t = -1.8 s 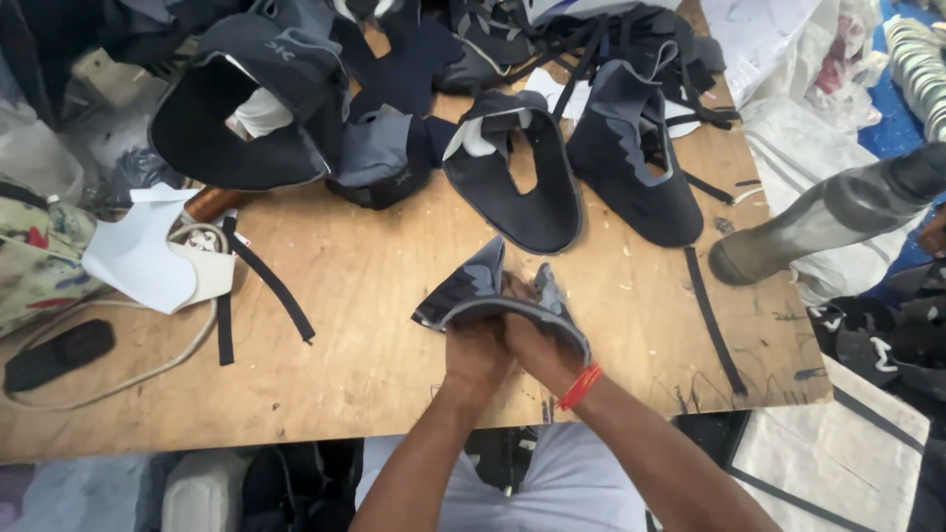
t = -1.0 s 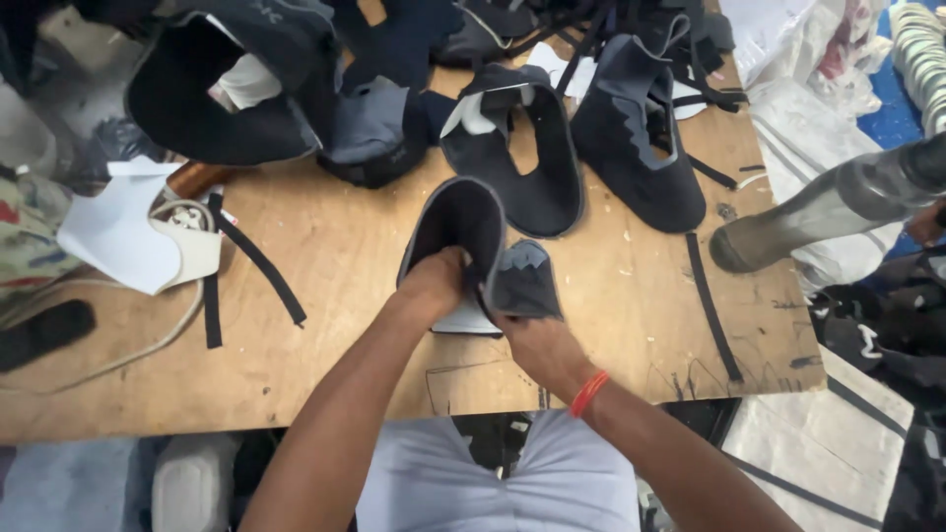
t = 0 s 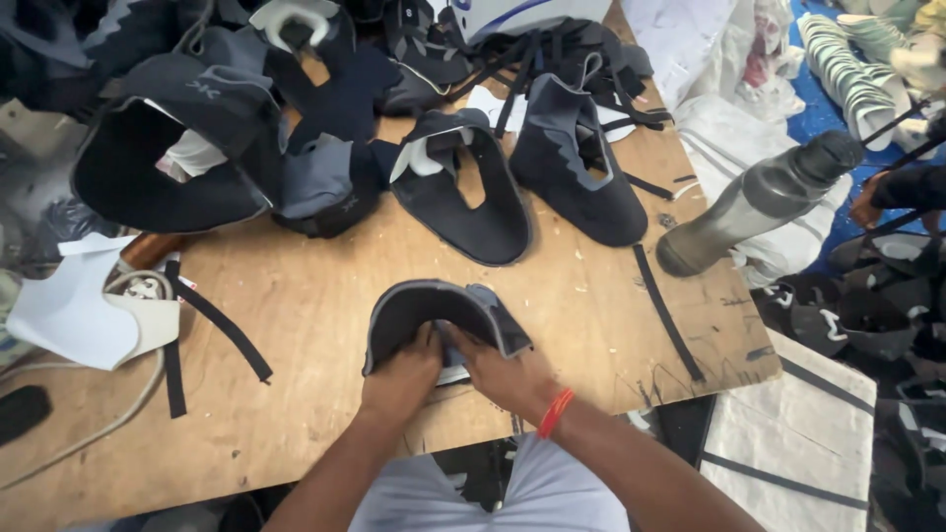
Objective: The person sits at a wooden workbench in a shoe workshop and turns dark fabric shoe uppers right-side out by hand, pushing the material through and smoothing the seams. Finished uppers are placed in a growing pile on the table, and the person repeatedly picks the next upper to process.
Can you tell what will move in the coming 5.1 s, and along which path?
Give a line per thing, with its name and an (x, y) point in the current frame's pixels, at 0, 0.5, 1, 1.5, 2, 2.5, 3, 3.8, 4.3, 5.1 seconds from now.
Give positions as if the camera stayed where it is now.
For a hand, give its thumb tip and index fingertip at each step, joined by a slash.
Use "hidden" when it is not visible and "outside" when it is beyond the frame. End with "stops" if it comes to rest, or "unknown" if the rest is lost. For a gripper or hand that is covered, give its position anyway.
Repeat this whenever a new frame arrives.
black and grey shoe upper: (443, 315) (458, 317) (470, 329) (484, 354) (388, 339) (383, 350) (394, 331) (414, 347) (391, 344) (388, 374)
left hand: (424, 358)/(431, 335) (428, 360)/(435, 329) (442, 396)/(447, 367) (512, 392)/(513, 366) (399, 346)/(404, 310) (407, 355)/(410, 315) (417, 324)/(416, 303) (425, 345)/(420, 310) (422, 375)/(421, 325) (478, 416)/(469, 370)
right hand: (470, 364)/(446, 322) (472, 354)/(466, 311) (463, 324)/(459, 307) (478, 345)/(475, 317) (448, 347)/(450, 335) (452, 349)/(441, 329) (448, 327)/(439, 312) (430, 397)/(442, 342) (421, 413)/(420, 363) (440, 355)/(408, 308)

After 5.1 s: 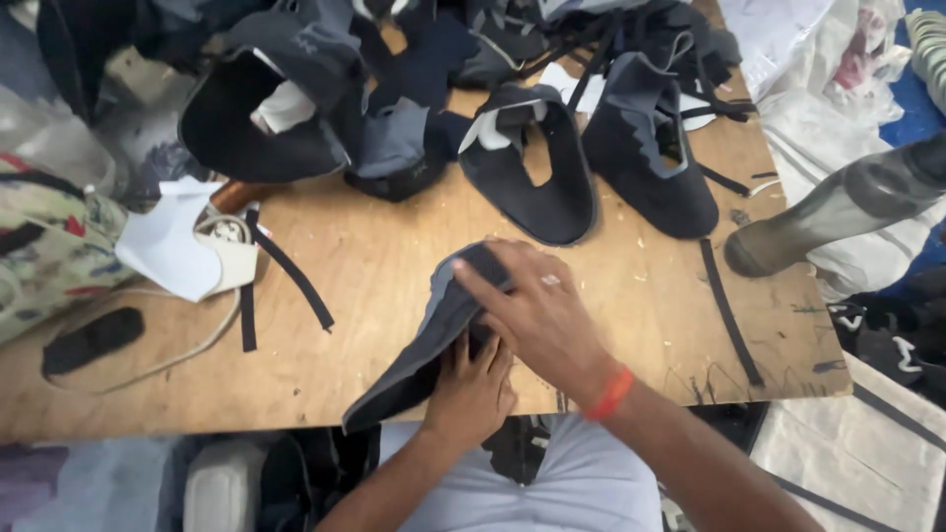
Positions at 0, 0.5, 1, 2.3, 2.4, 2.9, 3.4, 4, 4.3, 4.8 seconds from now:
black and grey shoe upper: (432, 332) (499, 291) (534, 295) (498, 269) (499, 272) (499, 277) (483, 287) (499, 278) (483, 312) hidden
black and grey shoe upper: (529, 164) (529, 164) (529, 164) (529, 164) (529, 164) (529, 164) (529, 164) (529, 164) (529, 164) (516, 134)
left hand: (513, 386)/(508, 341) (505, 331)/(482, 286) (486, 326)/(472, 296) (461, 327)/(467, 304) (466, 323)/(468, 311) (476, 345)/(471, 308) (514, 381)/(493, 306) (493, 427)/(466, 415) (439, 376)/(495, 284) (457, 319)/(447, 247)
right hand: (486, 317)/(460, 268) (487, 390)/(481, 395) (519, 301)/(499, 282) (516, 292)/(501, 271) (512, 292)/(500, 273) (516, 308)/(497, 287) (512, 348)/(488, 344) (466, 342)/(428, 320) (488, 393)/(453, 376) (571, 169)/(570, 160)

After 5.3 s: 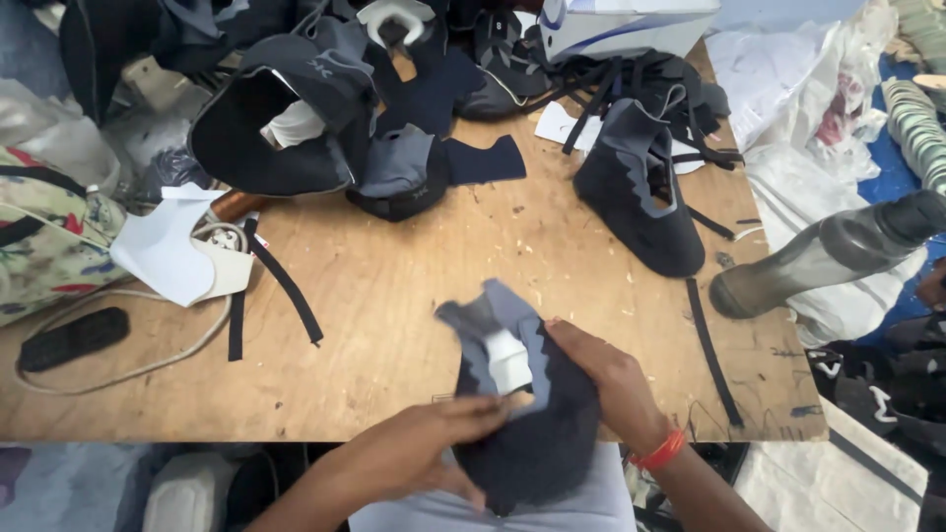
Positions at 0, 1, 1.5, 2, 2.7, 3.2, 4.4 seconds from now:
black and grey shoe upper: (520, 396) (489, 308) (480, 290) (504, 292) (504, 254) (511, 284) (487, 279)
left hand: (479, 504)/(511, 416) (523, 415)/(537, 397) (464, 333)/(484, 297) (480, 341)/(486, 319) (513, 337)/(501, 300) (517, 334)/(510, 319) (479, 321)/(481, 300)
right hand: (587, 363)/(558, 321) (557, 310)/(544, 294) (500, 319)/(487, 300) (512, 321)/(513, 305) (496, 280)/(509, 280) (519, 317)/(524, 314) (529, 361)/(503, 328)

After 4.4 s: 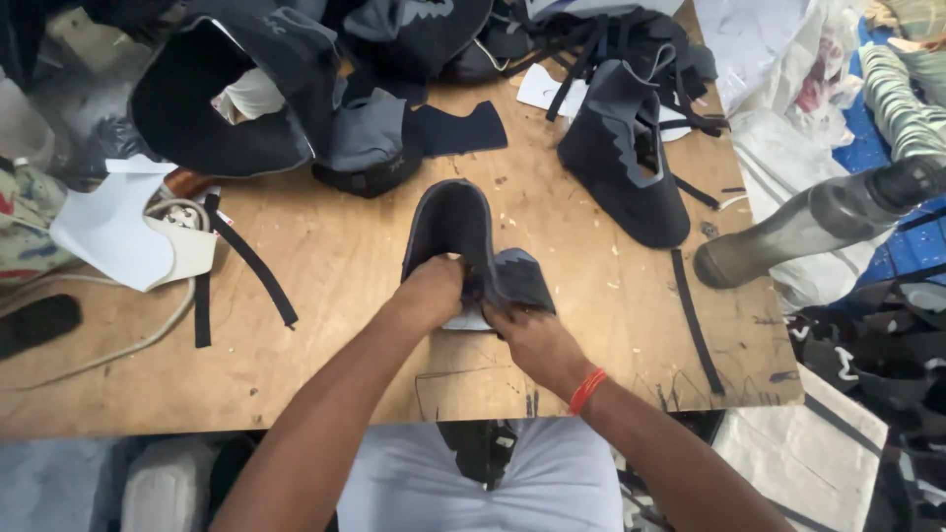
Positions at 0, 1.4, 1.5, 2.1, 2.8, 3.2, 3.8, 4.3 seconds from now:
black and grey shoe upper: (470, 256) (500, 305) (504, 302) (506, 284) (436, 308) (425, 302) (429, 281) (420, 282)
left hand: (464, 300)/(465, 278) (490, 347)/(497, 321) (467, 367)/(478, 345) (525, 359)/(525, 349) (452, 296)/(447, 268) (444, 310)/(457, 279) (462, 266)/(459, 261) (449, 275)/(441, 261)
right hand: (516, 339)/(488, 306) (508, 345)/(498, 298) (537, 324)/(520, 304) (472, 321)/(468, 294) (487, 316)/(489, 305) (480, 328)/(471, 314) (465, 308)/(463, 299) (465, 311)/(463, 303)

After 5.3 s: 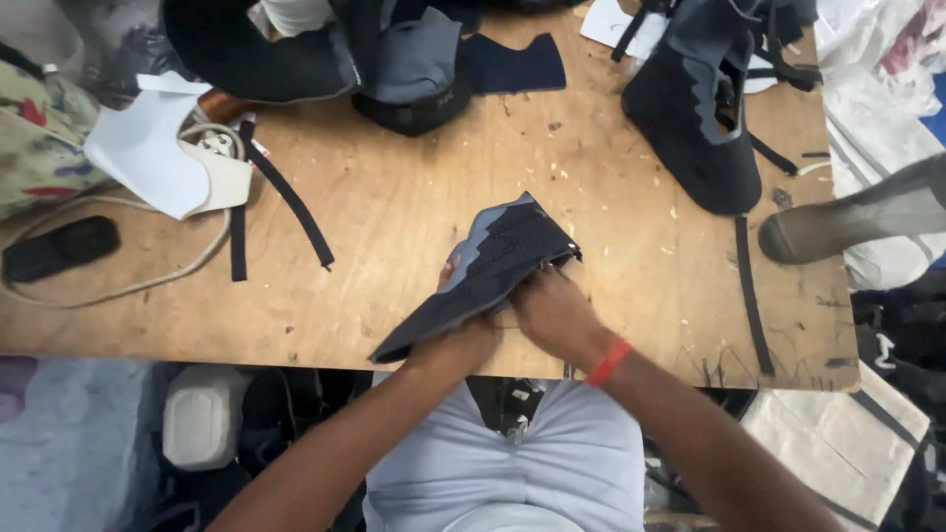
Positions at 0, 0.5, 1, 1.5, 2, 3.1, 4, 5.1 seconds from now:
black and grey shoe upper: (480, 273) (449, 289) (507, 266) (553, 257) (554, 248) (557, 247) (560, 260) hidden
black and grey shoe upper with loop: (693, 106) (693, 106) (693, 106) (693, 106) (693, 106) (693, 106) (693, 106) (682, 90)
left hand: (486, 313)/(486, 274) (516, 344)/(518, 304) (496, 290)/(487, 258) (493, 271)/(489, 246) (496, 274)/(502, 253) (514, 300)/(509, 258) (528, 365)/(524, 296) unknown
right hand: (512, 307)/(505, 296) (503, 261)/(491, 200) (495, 320)/(474, 281) (544, 276)/(519, 252) (537, 248)/(535, 222) (550, 266)/(535, 246) (545, 271)/(539, 246) (676, 120)/(716, 83)

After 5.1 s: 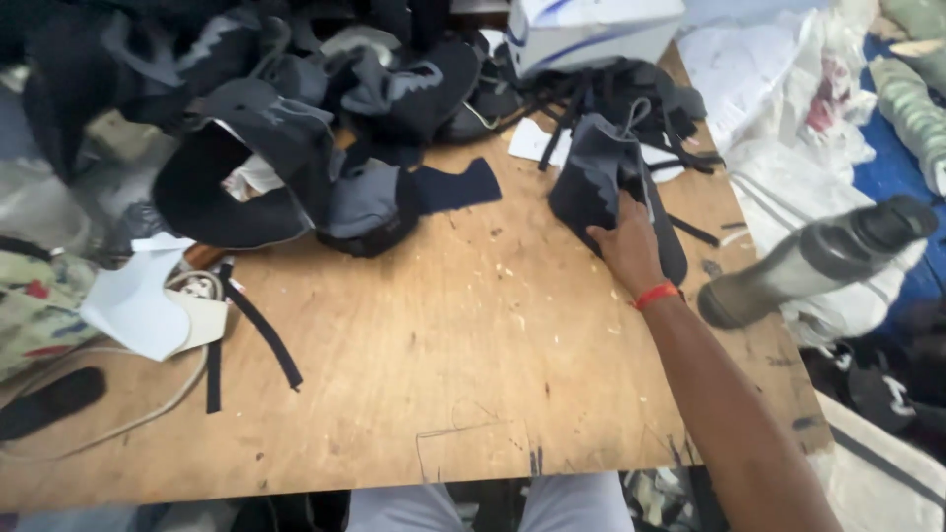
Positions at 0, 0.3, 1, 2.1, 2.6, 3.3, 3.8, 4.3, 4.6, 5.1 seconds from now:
black and grey shoe upper with loop: (609, 192) (587, 190) (511, 462) (483, 325) (499, 340) (473, 322) (511, 305) (506, 355) (504, 361) (489, 315)
right hand: (597, 221)/(621, 189) (592, 238)/(611, 220) outside/(597, 454) (490, 395)/(457, 390) (521, 357)/(519, 350) (470, 342)/(454, 319) (504, 328)/(498, 317) (504, 362)/(502, 324) (507, 377)/(496, 338) (509, 390)/(508, 366)

